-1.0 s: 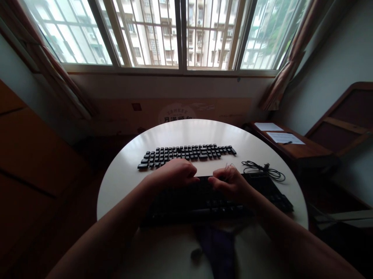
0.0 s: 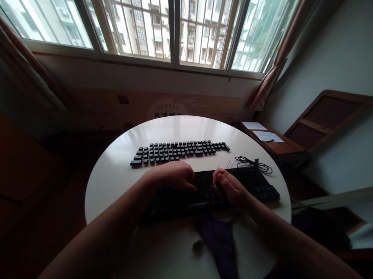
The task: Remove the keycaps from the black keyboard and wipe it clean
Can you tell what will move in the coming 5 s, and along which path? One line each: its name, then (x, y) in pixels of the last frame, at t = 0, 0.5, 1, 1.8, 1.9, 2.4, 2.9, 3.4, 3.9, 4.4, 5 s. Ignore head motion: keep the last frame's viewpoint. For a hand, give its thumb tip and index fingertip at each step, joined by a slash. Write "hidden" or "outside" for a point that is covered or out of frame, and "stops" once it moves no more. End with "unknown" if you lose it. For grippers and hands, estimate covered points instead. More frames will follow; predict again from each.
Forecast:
wire keycap puller: (220, 178) (219, 181) (220, 186) (224, 185) (224, 185) (234, 176) (231, 173) (233, 178) stops
small black keycap: hidden hidden hidden (207, 179) (207, 179) (188, 159) (175, 131) (178, 149) (180, 154) stops
left hand: (194, 191)/(183, 187) (192, 190)/(184, 186) (192, 190)/(184, 186) (201, 186)/(210, 182) (201, 184)/(210, 180) (193, 162)/(200, 158) (184, 133)/(183, 128) (180, 151)/(183, 149) (180, 157)/(184, 155) (180, 158)/(184, 158) (179, 160)/(183, 159)
right hand: (217, 174)/(216, 183) (215, 181)/(214, 188) (217, 189)/(215, 193) (218, 188)/(214, 188) (217, 189)/(215, 188) (227, 176)/(225, 179) (226, 173)/(224, 175) (227, 175)/(226, 181) stops

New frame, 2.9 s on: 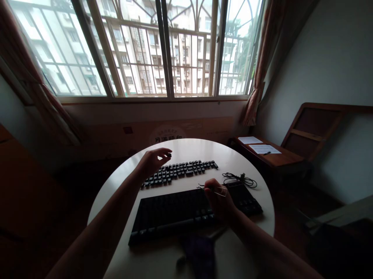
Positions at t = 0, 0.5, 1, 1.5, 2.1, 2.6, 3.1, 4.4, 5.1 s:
wire keycap puller: (210, 190) (211, 194) (211, 194) (213, 194) (213, 194) (216, 194) (211, 198) (208, 199) (207, 204)
small black keycap: (164, 157) (170, 172) (172, 176) (174, 178) stops
left hand: (171, 159)/(172, 154) (172, 174)/(175, 171) (173, 179)/(177, 176) (173, 180)/(176, 179) (172, 182)/(176, 180) (175, 168)/(166, 177) (192, 204)/(183, 205) (192, 208)/(184, 207) (192, 208)/(184, 207)
right hand: (204, 190)/(205, 193) (206, 192)/(206, 197) (207, 192)/(205, 197) (209, 191)/(207, 197) (208, 191)/(207, 196) (213, 187)/(210, 194) (206, 197)/(206, 201) (204, 197)/(204, 205) (202, 203)/(202, 211)

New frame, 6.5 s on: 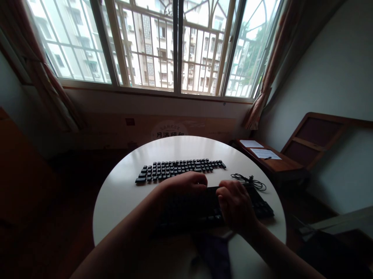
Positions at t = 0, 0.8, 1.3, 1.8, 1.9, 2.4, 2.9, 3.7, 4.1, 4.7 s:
wire keycap puller: (225, 203) (201, 171) hidden hidden hidden (237, 177) (244, 187) (232, 198) (229, 198) (227, 202)
small black keycap: (204, 186) (190, 165) (188, 177) stops
left hand: (205, 190)/(206, 189) (193, 169)/(191, 164) (172, 154)/(168, 162) (170, 152)/(167, 160) (170, 152)/(166, 160) (169, 150)/(165, 158) (185, 165)/(178, 170) (201, 214)/(210, 192) stops
right hand: (221, 197)/(217, 199) (193, 172)/(191, 167) (189, 180)/(187, 177) (188, 180)/(186, 176) (187, 180)/(186, 177) (242, 166)/(227, 174) (238, 189)/(234, 185) (225, 196)/(225, 203) (221, 196)/(222, 202) (221, 199)/(220, 207)

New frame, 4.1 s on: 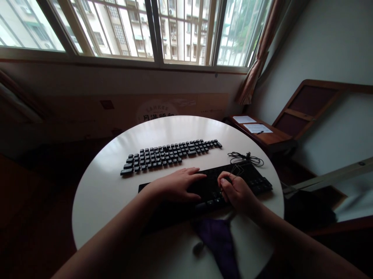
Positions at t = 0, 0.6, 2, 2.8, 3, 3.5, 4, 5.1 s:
wire keycap puller: (227, 181) (225, 185) (197, 162) (189, 154) (188, 152) hidden hidden (239, 166)
small black keycap: hidden hidden (177, 153) (175, 152) (175, 151) (185, 160) stops
left hand: (198, 201)/(206, 177) (198, 200)/(206, 177) (183, 158)/(180, 163) (176, 153)/(175, 161) (177, 152)/(176, 161) (159, 139)/(161, 157) (157, 139)/(158, 157) (181, 157)/(168, 167)
right hand: (219, 180)/(220, 186) (218, 183)/(219, 191) (187, 167)/(180, 171) (177, 156)/(169, 153) (178, 154)/(172, 151) (187, 164)/(184, 163) (185, 163)/(182, 160) (232, 156)/(223, 167)

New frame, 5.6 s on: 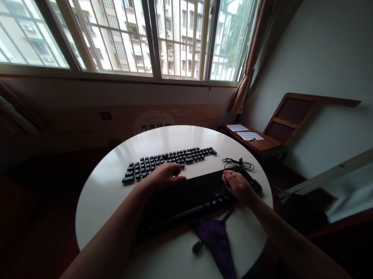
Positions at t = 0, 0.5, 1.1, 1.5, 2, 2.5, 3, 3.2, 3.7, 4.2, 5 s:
wire keycap puller: (230, 179) (228, 180) (232, 185) (236, 183) (217, 159) (197, 159) (209, 153) (202, 161) hidden hidden hidden
long black keycap: hidden hidden hidden (223, 189) (203, 169) (183, 161) (183, 156) (186, 159) (193, 161) (191, 167) (190, 165)
left hand: (185, 179)/(175, 179) (188, 188)/(189, 181) (187, 188)/(190, 181) (188, 189)/(190, 181) (192, 178)/(192, 166) (184, 166)/(182, 162) (182, 161)/(179, 159) (184, 165)/(180, 163) (183, 167)/(179, 167) (181, 185)/(174, 187) (183, 187)/(174, 187)
right hand: (223, 171)/(226, 183) (221, 172)/(225, 184) (226, 177)/(228, 190) (235, 172)/(236, 183) (209, 155)/(211, 167) (189, 154)/(193, 164) (203, 146)/(199, 152) (193, 157)/(187, 156) (192, 165)/(189, 162) stops

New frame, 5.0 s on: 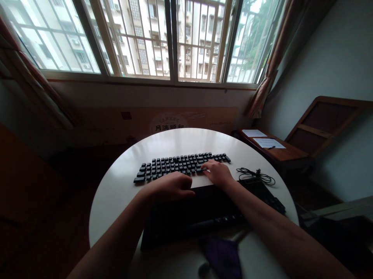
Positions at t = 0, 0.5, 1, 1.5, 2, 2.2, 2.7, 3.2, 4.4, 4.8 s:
wire keycap puller: hidden hidden (213, 164) (270, 175) (264, 188) (261, 188) (261, 195) (271, 197) (217, 178) (231, 166)
small black keycap: hidden hidden hidden hidden hidden hidden hidden (253, 201) (198, 172) (191, 173)
left hand: (193, 195)/(183, 194) (194, 195)/(183, 193) (194, 194)/(183, 192) (195, 195)/(182, 190) (194, 202)/(185, 196) (192, 203)/(185, 196) (192, 204)/(184, 197) (191, 204)/(184, 196) (200, 177)/(198, 181) (194, 175)/(190, 181)
right hand: (205, 171)/(202, 169) (204, 171)/(202, 169) (207, 162)/(204, 162) (277, 163)/(261, 175) (257, 181)/(260, 191) (254, 182)/(257, 191) (254, 190)/(256, 202) (268, 186)/(266, 196) (209, 176)/(203, 179) (225, 160)/(214, 162)

